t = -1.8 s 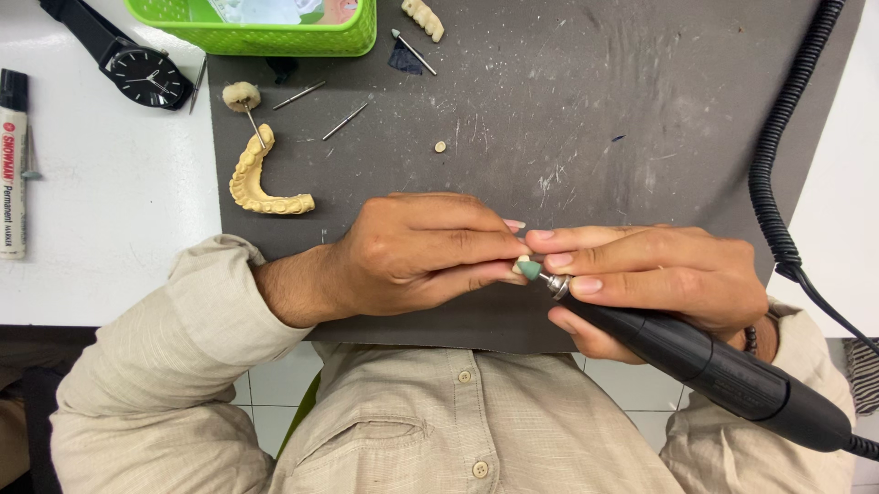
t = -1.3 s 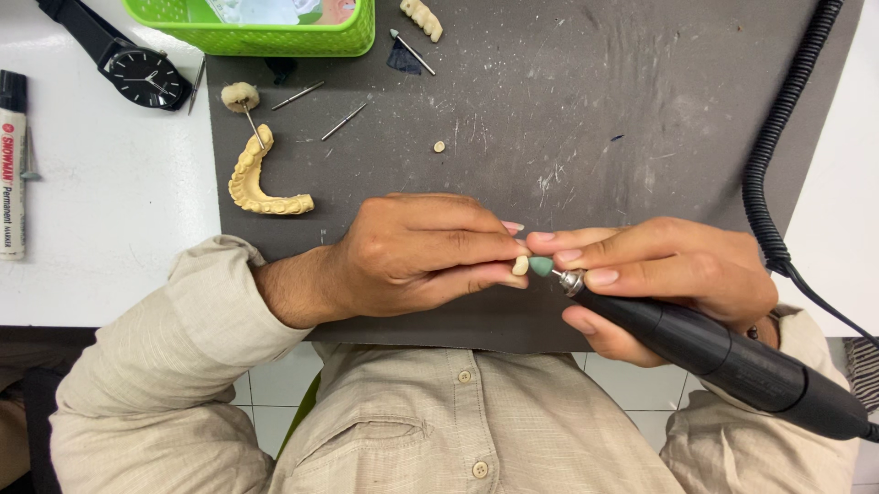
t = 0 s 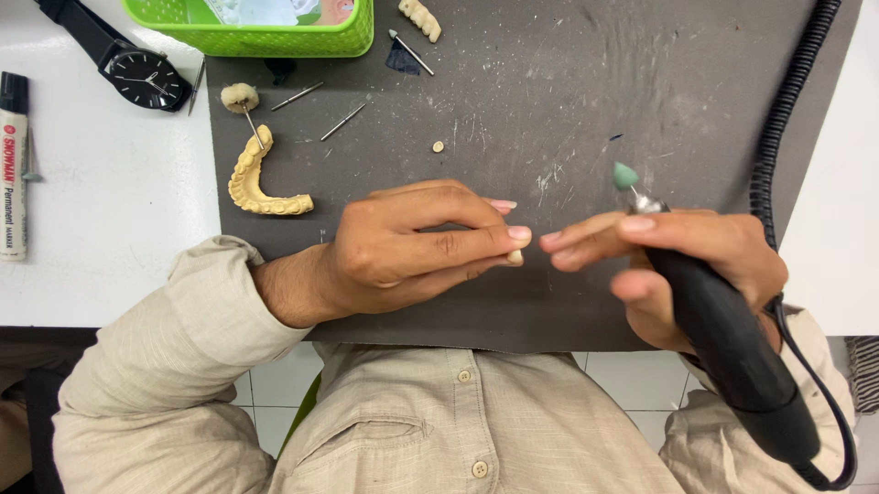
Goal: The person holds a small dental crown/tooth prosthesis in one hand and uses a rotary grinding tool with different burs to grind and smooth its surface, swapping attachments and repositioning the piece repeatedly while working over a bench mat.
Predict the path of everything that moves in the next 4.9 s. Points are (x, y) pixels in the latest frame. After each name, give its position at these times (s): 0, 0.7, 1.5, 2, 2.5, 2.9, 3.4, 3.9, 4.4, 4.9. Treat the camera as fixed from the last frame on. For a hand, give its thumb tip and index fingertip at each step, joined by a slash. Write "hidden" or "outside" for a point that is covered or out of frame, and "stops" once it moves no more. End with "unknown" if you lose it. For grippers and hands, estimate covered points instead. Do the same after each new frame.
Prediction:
black rotary grinder with green bur: (722, 329) (658, 322) (722, 347) (715, 339) (715, 330) (712, 324) (711, 324) (708, 329) stops
left hand: (507, 260)/(525, 235) (513, 286)/(534, 246) (515, 283)/(530, 252) (514, 278)/(523, 253) stops
right hand: (591, 294)/(606, 227) (538, 280)/(577, 242) (595, 326)/(599, 276) (566, 302)/(580, 274) (563, 295)/(586, 268) (561, 295)/(585, 270) stops

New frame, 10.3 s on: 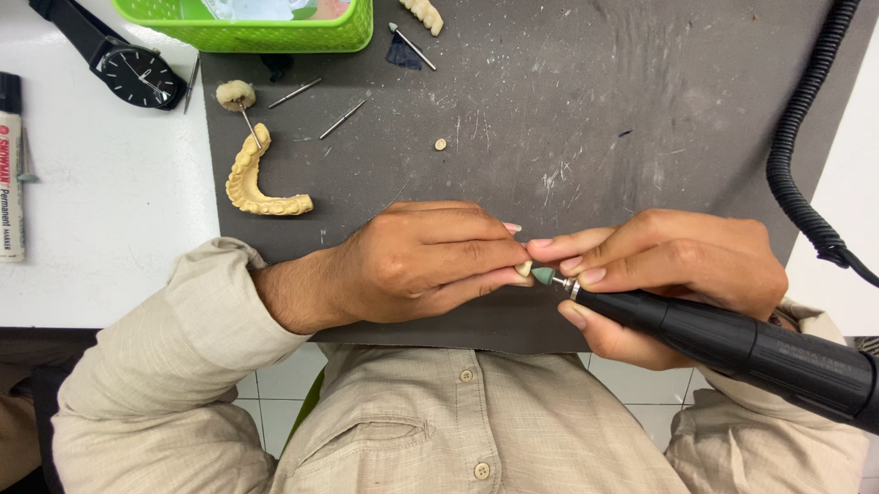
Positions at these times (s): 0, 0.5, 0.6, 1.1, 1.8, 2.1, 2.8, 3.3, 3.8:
small ivory dental crown: (525, 266) (522, 265) (525, 262) (527, 257) (527, 247) (524, 254) stops
black rotary grinder with green bur: (717, 339) (712, 337) (728, 331) (664, 313) (655, 313) stops
left hand: (514, 280)/(519, 256) (514, 279)/(521, 253) (517, 276)/(532, 248) (516, 266)/(537, 238) (516, 263)/(530, 229) (516, 266)/(525, 236) (516, 264)/(529, 233) (503, 275)/(536, 237) (518, 271)/(527, 237)
right hand: (561, 296)/(591, 274) (566, 299)/(595, 273) (583, 300)/(609, 260) (545, 266)/(585, 222) (533, 262)/(575, 220) (539, 263)/(576, 223) stops

